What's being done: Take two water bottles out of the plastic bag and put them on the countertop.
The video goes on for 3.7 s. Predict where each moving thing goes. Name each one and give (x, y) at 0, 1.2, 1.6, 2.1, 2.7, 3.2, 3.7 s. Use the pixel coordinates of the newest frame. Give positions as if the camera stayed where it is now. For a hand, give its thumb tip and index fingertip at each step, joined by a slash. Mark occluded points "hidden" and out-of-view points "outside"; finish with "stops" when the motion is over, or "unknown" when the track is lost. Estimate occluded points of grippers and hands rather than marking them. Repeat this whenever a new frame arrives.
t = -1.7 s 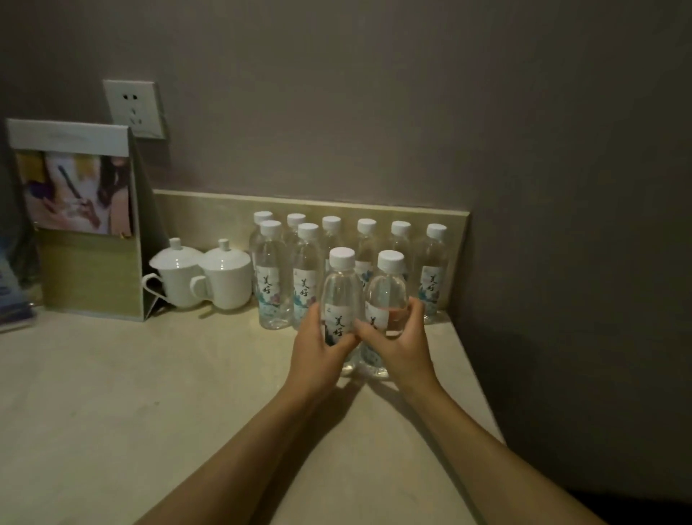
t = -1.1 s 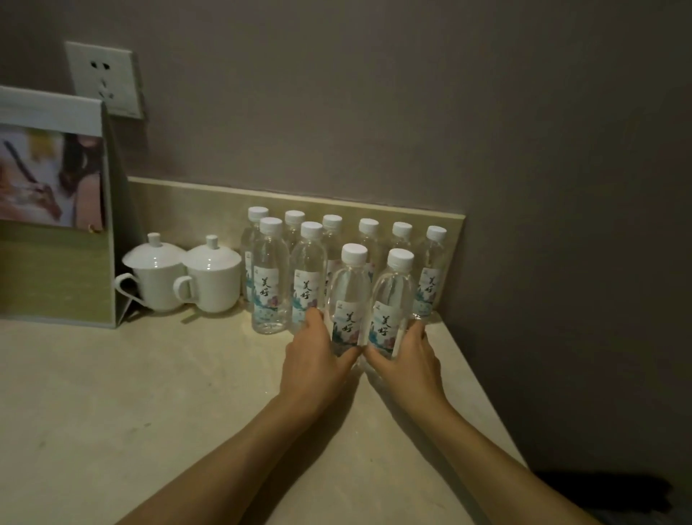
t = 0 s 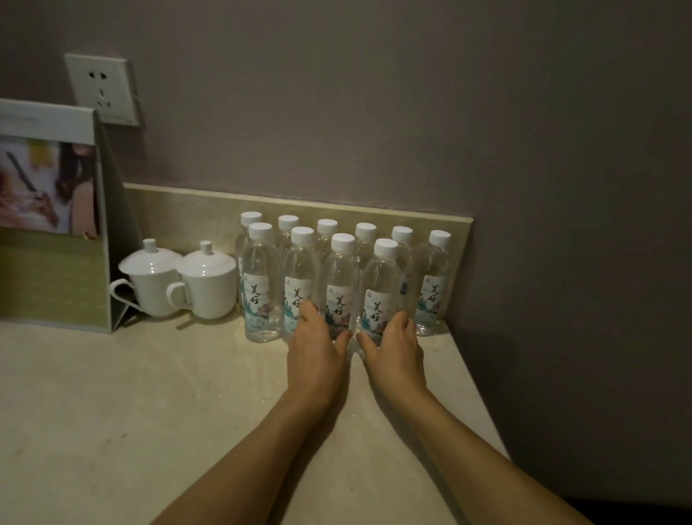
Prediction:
left hand: (350, 329)/(324, 309) (349, 326)/(329, 312) (349, 325)/(330, 310) (350, 324)/(330, 309) (348, 324)/(330, 313) (348, 325)/(330, 313) (364, 320)/(349, 325)
right hand: (360, 330)/(392, 313) (363, 323)/(391, 309) (364, 323)/(392, 308) (363, 324)/(394, 308) (363, 325)/(392, 309) (362, 326)/(390, 312) (392, 321)/(405, 315)

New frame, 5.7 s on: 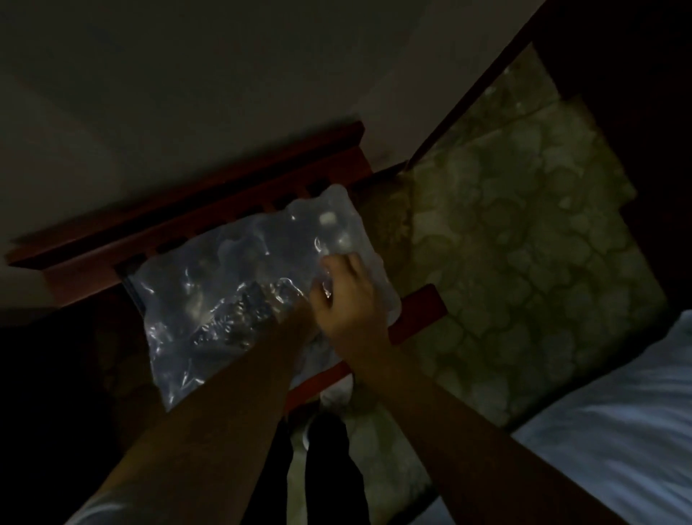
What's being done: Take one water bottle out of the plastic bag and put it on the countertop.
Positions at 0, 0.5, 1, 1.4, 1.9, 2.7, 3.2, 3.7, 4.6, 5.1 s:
clear water bottle with white cap: hidden hidden (286, 317) (244, 346) (79, 423) hidden hidden hidden hidden hidden
right hand: (315, 276)/(324, 264) (310, 276)/(318, 259) (299, 299)/(314, 281) (305, 320)/(315, 303) (69, 356)/(134, 359) unknown

